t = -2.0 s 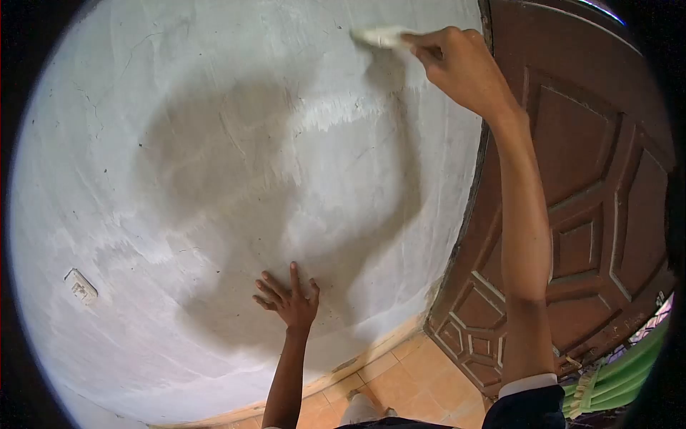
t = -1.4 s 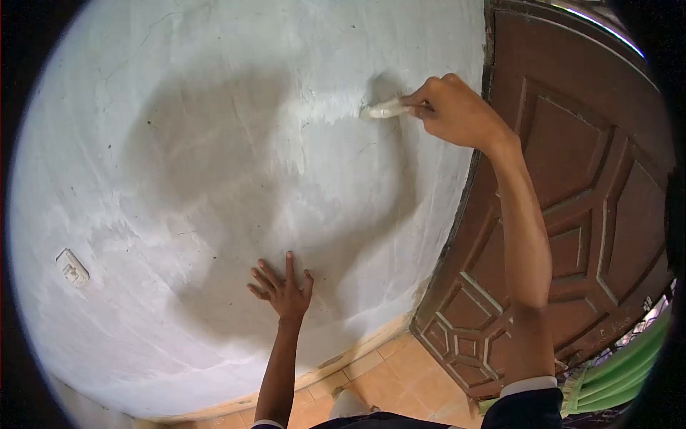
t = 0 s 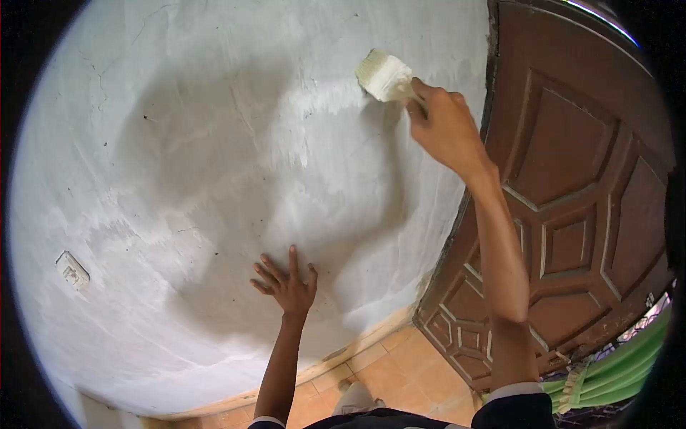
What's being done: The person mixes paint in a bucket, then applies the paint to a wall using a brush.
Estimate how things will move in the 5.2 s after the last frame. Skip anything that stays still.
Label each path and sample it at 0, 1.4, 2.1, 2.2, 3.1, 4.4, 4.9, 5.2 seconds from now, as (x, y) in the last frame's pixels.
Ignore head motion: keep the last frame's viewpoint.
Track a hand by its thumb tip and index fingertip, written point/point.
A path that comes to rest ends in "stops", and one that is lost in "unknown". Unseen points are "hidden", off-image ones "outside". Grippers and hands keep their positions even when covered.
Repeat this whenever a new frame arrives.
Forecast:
wide white paintbrush: (392, 83) (390, 64) (392, 90) (389, 76) (392, 76) (413, 85) (392, 54) (386, 72)
right hand: (419, 111)/(419, 94) (421, 71)/(408, 59) (419, 93)/(407, 83) (418, 81)/(406, 71) (421, 83)/(406, 66) (428, 108)/(429, 95) (425, 72)/(414, 57) (411, 86)/(407, 73)

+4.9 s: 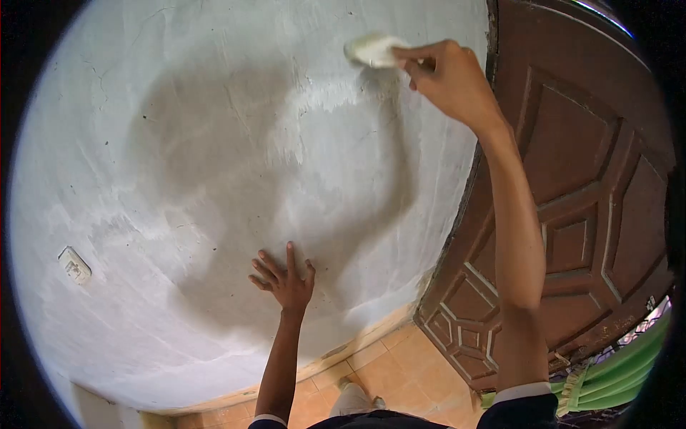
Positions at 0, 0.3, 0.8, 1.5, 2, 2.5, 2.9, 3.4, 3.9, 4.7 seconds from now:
wide white paintbrush: (384, 51) (378, 69) (378, 86) (382, 138) (370, 90) (377, 285) (391, 362) (343, 334) (213, 360) (110, 298)
right hand: (417, 68)/(406, 54) (403, 82)/(400, 70) (408, 87)/(399, 79) (410, 132)/(403, 123) (392, 119)/(385, 102) (390, 298)/(387, 283) (392, 369)/(390, 364) (347, 350)/(342, 348) (218, 376)/(220, 372) (117, 322)/(118, 312)

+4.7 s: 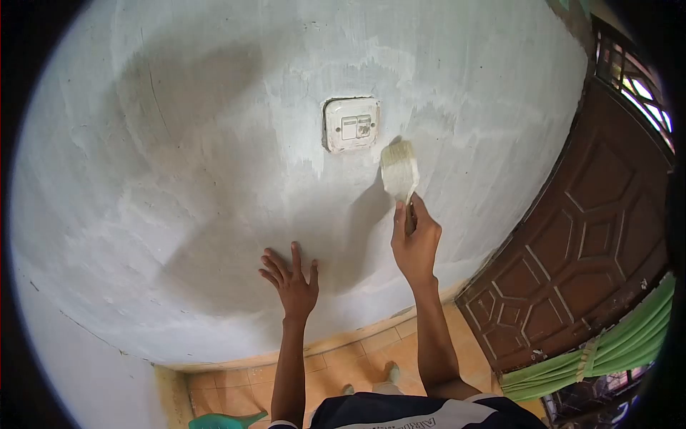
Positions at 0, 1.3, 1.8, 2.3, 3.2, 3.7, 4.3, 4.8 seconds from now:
wide white paintbrush: (402, 179) (400, 221) (387, 235) (392, 245) (397, 248) (372, 296) (386, 250) (383, 285)
left hand: (314, 265)/(291, 244) (317, 269)/(291, 247) (317, 270)/(291, 247) (317, 270)/(291, 248) (318, 280)/(295, 259) (319, 281)/(296, 260) (324, 287)/(299, 261) (319, 304)/(303, 274)
right hand: (403, 208)/(403, 198) (410, 237)/(406, 220) (387, 264)/(388, 239) (400, 260)/(396, 247) (403, 268)/(400, 252) (375, 309)/(374, 300) (391, 279)/(392, 260) (385, 298)/(384, 291)

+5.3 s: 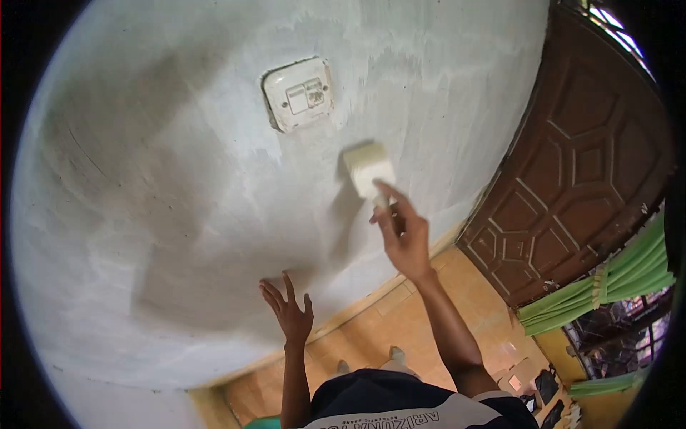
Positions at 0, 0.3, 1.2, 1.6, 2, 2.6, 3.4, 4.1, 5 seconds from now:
wide white paintbrush: (372, 177) (359, 262) (362, 198) (355, 285) (360, 216) (350, 275) (366, 264) (371, 276) (370, 264)
left hand: (306, 296)/(284, 273) (302, 303)/(286, 279) (303, 304)/(290, 280) (302, 303)/(290, 280) (305, 303)/(290, 279) (304, 304)/(291, 280) (308, 303)/(287, 279) (309, 268)/(285, 255) (309, 267)/(285, 256)
right hand: (378, 215)/(380, 189) (367, 273)/(365, 263) (363, 226)/(367, 203) (361, 294)/(359, 283) (371, 237)/(367, 220) (358, 286)/(354, 273) (370, 278)/(367, 265) (374, 286)/(370, 274) (376, 278)/(372, 264)

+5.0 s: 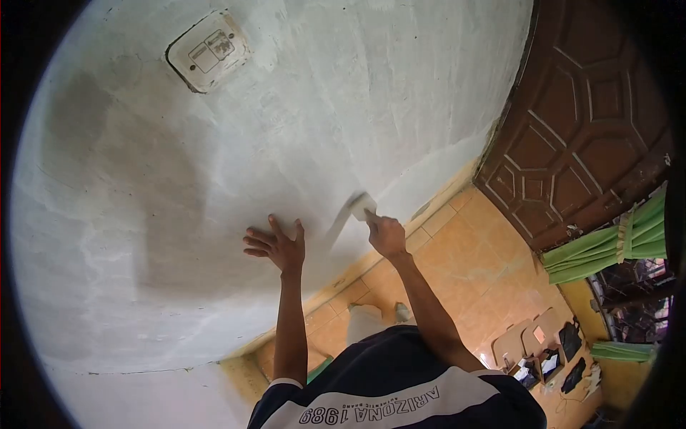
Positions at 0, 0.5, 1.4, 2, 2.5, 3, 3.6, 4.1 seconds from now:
wide white paintbrush: (366, 210) (367, 217) (370, 218) (367, 213) (352, 170) (361, 200) (300, 55) (335, 166)
right hand: (373, 225)/(367, 210) (374, 234)/(368, 216) (375, 231)/(370, 218) (375, 229)/(369, 214) (370, 197)/(364, 175) (373, 219)/(368, 200) (331, 97)/(323, 68) (350, 179)/(346, 159)

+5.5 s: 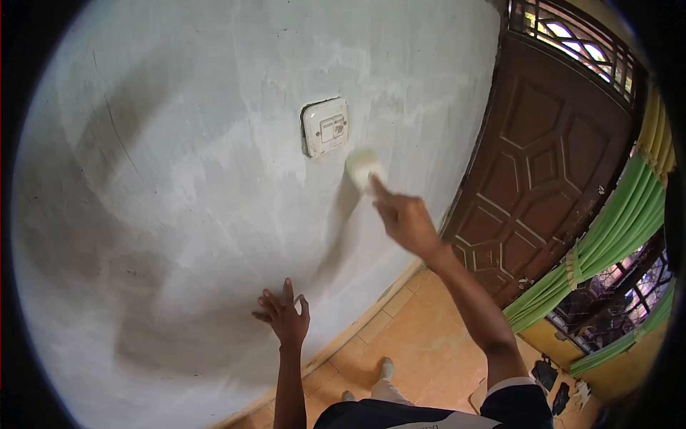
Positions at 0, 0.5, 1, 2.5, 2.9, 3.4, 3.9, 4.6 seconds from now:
wide white paintbrush: (368, 175) (382, 150) (370, 235) (374, 147) (368, 212) (376, 154) (375, 169) (361, 206)
right hand: (380, 208)/(375, 181) (406, 173)/(398, 150) (388, 247)/(377, 229) (388, 179)/(385, 153) (391, 227)/(379, 219) (386, 188)/(384, 159) (400, 185)/(389, 169) (368, 236)/(368, 207)

